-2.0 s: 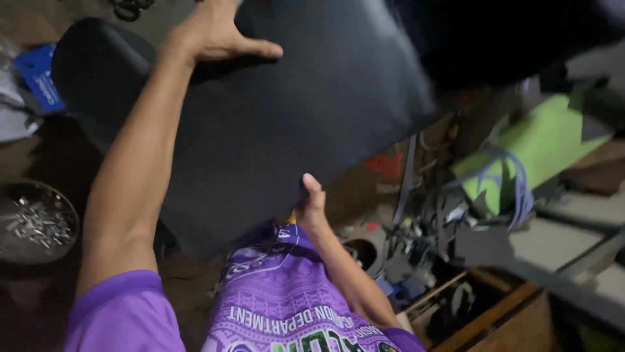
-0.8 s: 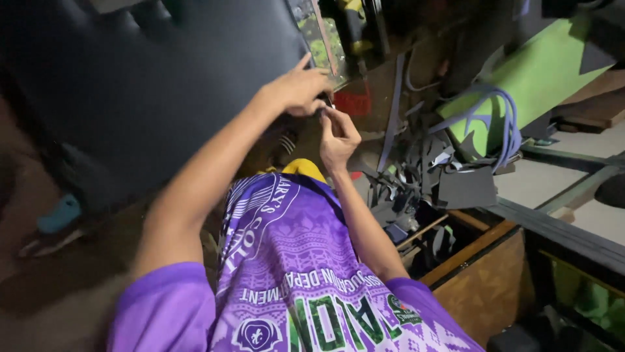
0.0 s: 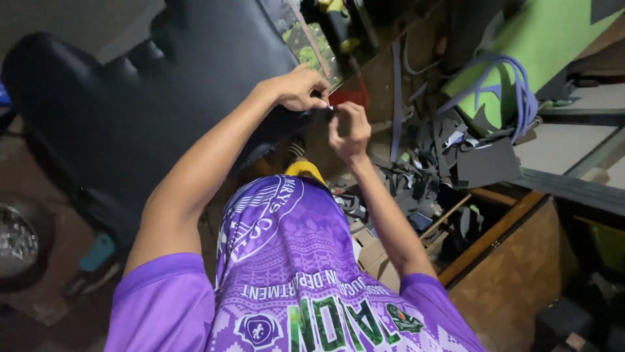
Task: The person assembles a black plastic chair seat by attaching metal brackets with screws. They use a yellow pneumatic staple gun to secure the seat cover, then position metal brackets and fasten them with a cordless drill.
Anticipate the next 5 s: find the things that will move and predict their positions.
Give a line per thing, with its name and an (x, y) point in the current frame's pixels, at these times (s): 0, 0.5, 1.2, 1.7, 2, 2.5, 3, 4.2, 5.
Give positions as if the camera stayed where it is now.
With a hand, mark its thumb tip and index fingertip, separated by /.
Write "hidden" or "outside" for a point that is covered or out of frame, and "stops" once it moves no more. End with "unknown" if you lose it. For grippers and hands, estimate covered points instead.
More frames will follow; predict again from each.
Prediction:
black padded chair seat: (181, 112) (171, 99) (168, 97) (176, 97) (180, 100) (180, 97) (176, 106) (186, 92) (177, 91)
left hand: (327, 104)/(320, 105) (320, 106)/(332, 94) (324, 108)/(326, 96) (291, 72)/(291, 61) (299, 77)/(296, 72) (323, 116)/(320, 109) (329, 116)/(321, 111) (322, 117)/(319, 97) (322, 118)/(311, 87)
right hand: (334, 113)/(335, 108) (323, 109)/(327, 107) (323, 117)/(315, 107) (319, 121)/(314, 115) (321, 122)/(323, 119) (321, 121)/(324, 118) (322, 115)/(323, 115) (323, 110)/(321, 123) (321, 115)/(320, 127)

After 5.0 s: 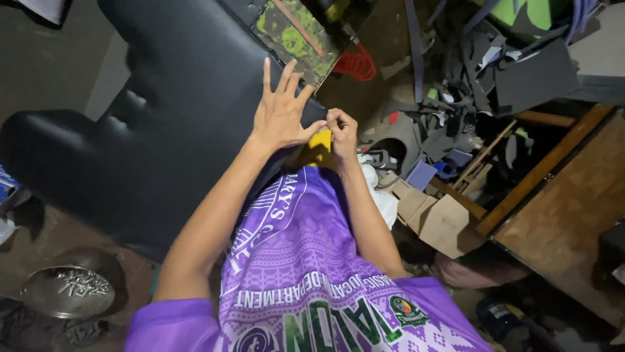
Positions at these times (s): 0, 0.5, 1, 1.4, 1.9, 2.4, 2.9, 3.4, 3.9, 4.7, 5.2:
black padded chair seat: (176, 142) (182, 138) (175, 138) (185, 126) (195, 123) (194, 126) (194, 125) (199, 122) (203, 121) (204, 127) (171, 149)
yellow pneumatic staple gun: (337, 10) (337, 10) (359, 102) (371, 155) (375, 151) (367, 148) (362, 150) (357, 153) (347, 154) (343, 160) (409, 138)
left hand: (328, 124)/(308, 89) (328, 124)/(303, 89) (321, 125)/(301, 87) (323, 124)/(297, 86) (324, 121)/(300, 87) (323, 125)/(301, 88) (320, 122)/(301, 87) (320, 128)/(303, 87) (316, 133)/(306, 86) (306, 135)/(310, 75) (315, 128)/(297, 91)
right hand: (327, 113)/(329, 125) (330, 33)/(339, 43) unknown

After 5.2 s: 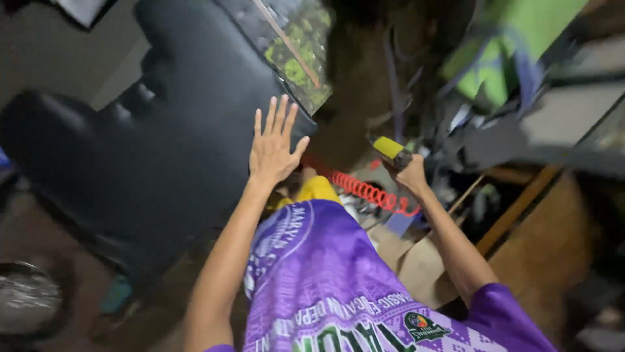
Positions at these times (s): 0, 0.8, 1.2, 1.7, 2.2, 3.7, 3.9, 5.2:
black padded chair seat: (171, 137) (171, 154) (171, 152) (170, 149) (188, 145) (159, 168) (152, 162) (161, 164)
yellow pneumatic staple gun: (391, 151) (339, 110) (341, 100) (326, 86) (275, 11) (220, 126) (220, 126) hidden
left hand: (308, 138)/(296, 103) (301, 142)/(285, 86) (310, 135)/(278, 87) (325, 137)/(275, 88) (165, 232)/(128, 248) (140, 285)/(149, 289) (134, 284)/(136, 288) (152, 276)/(130, 253)
right hand: (381, 158)/(389, 161) (368, 122)/(354, 90) (370, 109)/(369, 81) (356, 96)/(341, 71) (298, 48)/(282, 12) (158, 266)/(165, 272) (160, 263)/(167, 265) (176, 257)/(180, 267)

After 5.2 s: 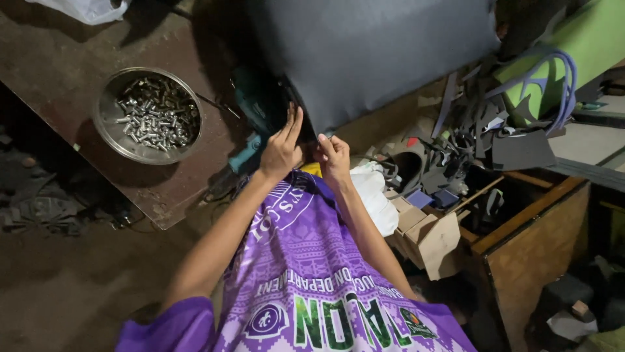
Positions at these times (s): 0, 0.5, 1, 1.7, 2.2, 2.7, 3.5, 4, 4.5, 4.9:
black padded chair seat: (371, 24) (371, 31) (357, 24) (370, 26) (390, 24) (342, 80) (330, 106) (327, 106) (320, 106) (325, 107)
yellow pneumatic staple gun: hidden hidden hidden outside hidden hidden (326, 175) (329, 178) (318, 172) (323, 170)
left hand: (292, 146)/(301, 108) (304, 144)/(299, 107) (317, 141)/(316, 109) (317, 147)/(318, 108) (321, 138)/(322, 108) (320, 141)/(317, 111) (313, 139)/(314, 111) (305, 132)/(312, 110) (292, 130)/(309, 108) (309, 141)/(310, 107)
right hand: (319, 134)/(318, 146) (317, 143)/(314, 153) (314, 144)/(315, 155) outside unknown

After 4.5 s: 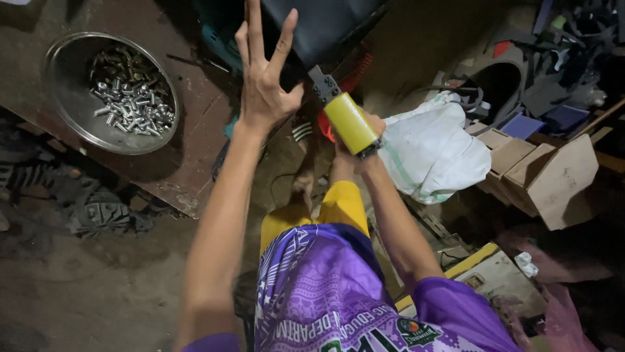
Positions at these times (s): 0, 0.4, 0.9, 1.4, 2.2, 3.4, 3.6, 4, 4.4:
black padded chair seat: (317, 15) (317, 11) (314, 9) outside outside outside outside outside outside
yellow pneumatic staple gun: (349, 121) (354, 117) (356, 109) (540, 59) (362, 29) outside outside outside outside
left hand: (293, 70)/(294, 21) (313, 77)/(289, 16) (315, 75)/(288, 17) (315, 50)/(280, 9) (346, 59)/(293, 34) (322, 26)/(292, 32) outside/(301, 45) (286, 5)/(287, 22) outside/(276, 18)
right hand: (374, 123)/(348, 107) (380, 121)/(355, 105) (382, 112)/(358, 98) (517, 96)/(540, 76) (411, 22)/(405, 3) (409, 14)/outside outside outside outside

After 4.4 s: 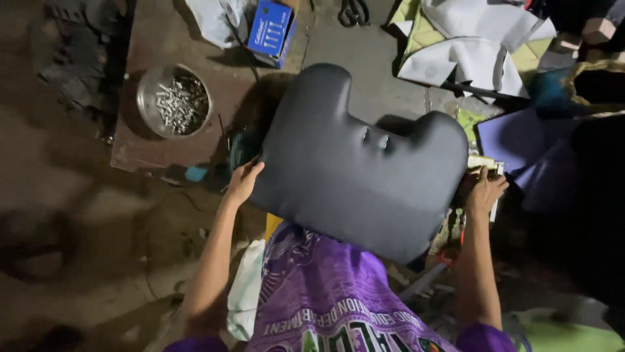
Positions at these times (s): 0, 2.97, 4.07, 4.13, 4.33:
black padded chair seat: (356, 176) (368, 157) stops
left hand: (267, 161)/(261, 162) (304, 131)/(273, 117) (305, 132)/(274, 115) stops
right hand: (481, 177)/(484, 163) outside outside outside outside

